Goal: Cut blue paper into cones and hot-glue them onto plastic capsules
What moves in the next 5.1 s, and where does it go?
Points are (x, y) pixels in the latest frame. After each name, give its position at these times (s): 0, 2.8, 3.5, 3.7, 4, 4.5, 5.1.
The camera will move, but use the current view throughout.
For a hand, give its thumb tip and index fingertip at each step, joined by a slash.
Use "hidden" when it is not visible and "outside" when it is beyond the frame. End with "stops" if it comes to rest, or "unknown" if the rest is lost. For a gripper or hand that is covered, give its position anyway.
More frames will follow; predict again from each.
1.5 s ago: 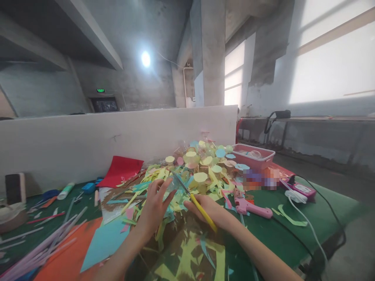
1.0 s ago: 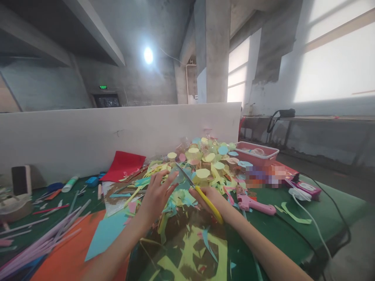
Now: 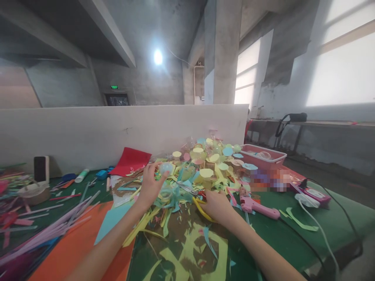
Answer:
scissors with yellow and red handles: (197, 199) (194, 201) (201, 206) (202, 214) stops
clear plastic capsule with blue paper base: (167, 169) (167, 170) (179, 174) (182, 178) (189, 188) (187, 205) (186, 213)
left hand: (167, 171)/(162, 164) (168, 173)/(164, 166) (177, 180)/(177, 169) (181, 182)/(182, 172) (191, 192)/(191, 181) (178, 188)/(179, 183) (176, 183)/(180, 185)
right hand: (199, 201)/(205, 202) (198, 190)/(203, 205) (203, 193)/(209, 204) (203, 188)/(205, 191) (192, 198)/(189, 179) (186, 215)/(187, 197) (187, 213)/(187, 203)

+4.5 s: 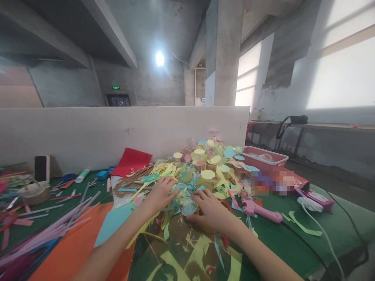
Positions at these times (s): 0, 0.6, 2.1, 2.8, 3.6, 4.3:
clear plastic capsule with blue paper base: (188, 207) (187, 215) stops
pink hot glue gun: (260, 211) (260, 211) hidden (217, 209) (216, 209) (215, 212)
left hand: (179, 190)/(180, 185) (178, 184)/(181, 186) (161, 209)/(166, 207) stops

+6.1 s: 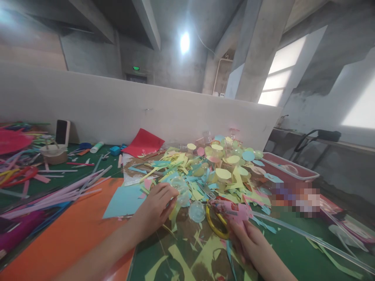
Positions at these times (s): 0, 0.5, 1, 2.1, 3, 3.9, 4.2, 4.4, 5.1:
clear plastic capsule with yellow-green paper: (182, 192) (182, 191) (182, 192) (189, 189) (202, 193) (201, 191) (202, 193) (202, 193) (203, 195)
pink hot glue gun: (234, 212) (235, 212) (235, 214) (267, 213) (265, 204) (279, 219) stops
left hand: (174, 199)/(179, 200) (174, 199)/(179, 199) (174, 200)/(179, 200) (179, 195)/(186, 194) (192, 200)/(201, 199) (194, 202)/(201, 200) (191, 199)/(200, 193) (193, 203)/(192, 197) (197, 217)/(193, 212)
right hand: (227, 219)/(234, 238) (228, 221)/(238, 244) (227, 224)/(236, 244) (267, 217)/(263, 215) (264, 209)/(257, 202) (205, 185)/(204, 190) stops

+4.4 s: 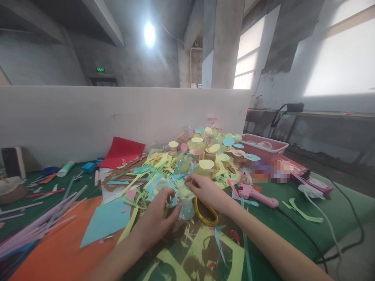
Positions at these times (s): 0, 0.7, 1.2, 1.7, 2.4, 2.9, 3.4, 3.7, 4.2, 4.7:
clear plastic capsule with blue paper base: (186, 209) (186, 211) (185, 208) (180, 205) (179, 204) (179, 204) (182, 210) (185, 221) stops
clear plastic capsule with yellow-green paper: (185, 191) (186, 194) (187, 192) (187, 192) (188, 193) (187, 193) (188, 197) (184, 204) stops
left hand: (177, 204)/(177, 198) (185, 216)/(181, 212) (187, 212)/(185, 201) (183, 209)/(181, 200) (182, 207)/(180, 197) (182, 207)/(180, 198) (186, 214)/(183, 204) (185, 221)/(178, 216) (158, 190)/(156, 192) (164, 196)/(167, 193)
right hand: (188, 184)/(187, 188) (188, 186)/(185, 189) (180, 191)/(181, 184) (187, 183)/(189, 191) (190, 183)/(190, 190) (189, 185)/(190, 190) (186, 190)/(184, 189) (179, 202)/(179, 199) (176, 206)/(177, 201) (177, 208)/(176, 199)

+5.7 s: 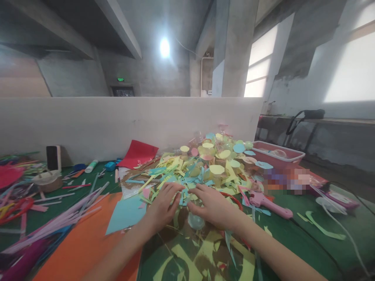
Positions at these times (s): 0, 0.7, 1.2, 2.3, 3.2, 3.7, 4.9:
light blue paper sheet: (127, 214) (129, 216) hidden (184, 162) (185, 145) (186, 144) (190, 152)
left hand: (179, 195)/(186, 192) (140, 203)/(134, 203) unknown
right hand: (189, 205)/(188, 196) (202, 185)/(199, 183) (201, 187)/(200, 190) (189, 176)/(182, 159) (185, 145)/(186, 149) (190, 140)/(191, 140) (192, 143)/(193, 151)

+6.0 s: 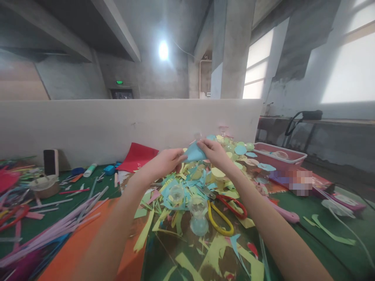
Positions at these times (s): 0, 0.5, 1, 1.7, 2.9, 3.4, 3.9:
light blue paper sheet: (195, 152) (188, 139) (199, 140) (201, 145) (191, 153) stops
left hand: (189, 157)/(181, 167) (180, 147)/(173, 155) (194, 149)/(189, 149) (196, 152)/(190, 153) (189, 150)/(183, 151) (191, 154)/(185, 154) (189, 155)/(188, 155)
right hand: (198, 143)/(199, 152) (201, 144)/(203, 141) (191, 152)/(190, 161) (212, 142)/(211, 149) (199, 159)/(197, 147) (200, 161)/(190, 155) (197, 159)/(191, 159)

